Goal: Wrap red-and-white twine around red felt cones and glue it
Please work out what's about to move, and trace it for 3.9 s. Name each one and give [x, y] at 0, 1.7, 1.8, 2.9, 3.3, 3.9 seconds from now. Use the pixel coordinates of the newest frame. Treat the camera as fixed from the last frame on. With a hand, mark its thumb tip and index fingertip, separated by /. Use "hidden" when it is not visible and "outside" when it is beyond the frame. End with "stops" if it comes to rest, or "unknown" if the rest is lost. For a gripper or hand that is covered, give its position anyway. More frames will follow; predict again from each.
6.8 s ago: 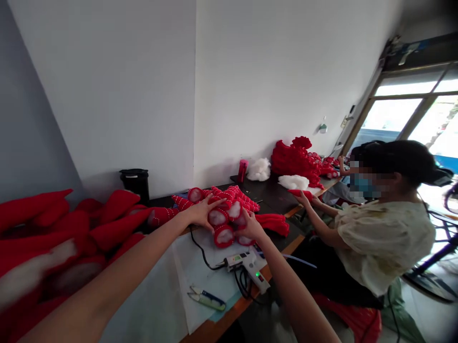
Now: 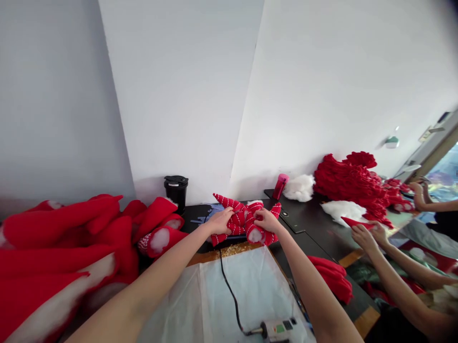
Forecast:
white hot glue gun: [282, 330] [282, 330] [282, 330] hidden hidden outside

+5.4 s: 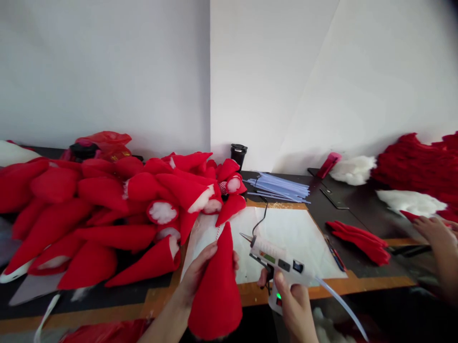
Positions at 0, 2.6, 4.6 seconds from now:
stuffed red felt cone: [217, 286] [225, 250] [181, 264]
white hot glue gun: [279, 265] [311, 245] [321, 252]
ball of red-and-white twine: [224, 187] [224, 187] [250, 181]
left hand: [220, 247]/[228, 252] [229, 232]/[212, 223] [178, 253]/[179, 240]
right hand: [277, 271]/[265, 281] [307, 240]/[314, 253] [251, 177]/[248, 179]

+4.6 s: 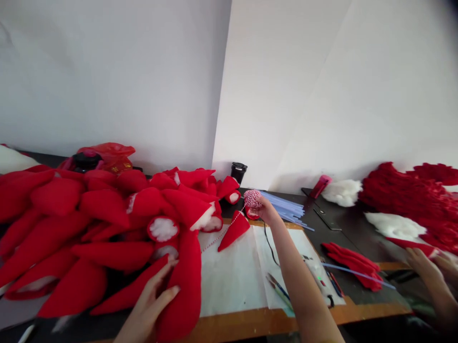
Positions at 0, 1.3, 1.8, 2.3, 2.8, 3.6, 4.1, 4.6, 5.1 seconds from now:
stuffed red felt cone: [182, 286] [244, 267] [244, 267] [244, 267] [244, 267] [244, 267] [244, 267] [244, 267] [229, 254]
ball of red-and-white twine: [252, 199] [266, 249] [268, 248] [281, 216] [257, 239] [250, 229] [317, 221] [298, 218] [284, 217]
left hand: [178, 274]/[179, 259] [246, 248]/[252, 248] [252, 266]/[255, 269] [239, 221]/[237, 224] [261, 217]/[260, 218] [252, 192]/[250, 194] [218, 183]/[218, 187] [264, 203]/[262, 202] [224, 244]/[209, 243]
right hand: [253, 196]/[249, 197] [257, 263]/[270, 239] [263, 246]/[273, 228] [301, 213]/[302, 206] [248, 249]/[259, 228] [252, 228]/[248, 222] [327, 219]/[317, 218] [280, 214]/[282, 211] [255, 242]/[259, 246]

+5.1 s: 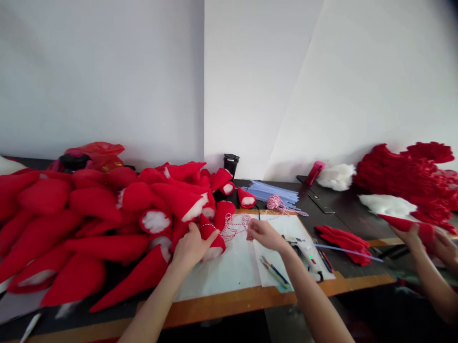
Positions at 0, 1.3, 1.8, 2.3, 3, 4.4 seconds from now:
stuffed red felt cone: [211, 238] [202, 292] [214, 265] [212, 269] [214, 274] [211, 275]
left hand: [216, 232]/[201, 233] [204, 303]/[210, 255] [209, 282]/[218, 254] [205, 281]/[219, 260] [208, 289]/[224, 256] [213, 285]/[227, 262]
right hand: [246, 229]/[250, 232] [244, 235]/[241, 238] [244, 236]/[247, 242] [241, 238]/[245, 243] [236, 242]/[240, 245] [235, 249]/[240, 248]

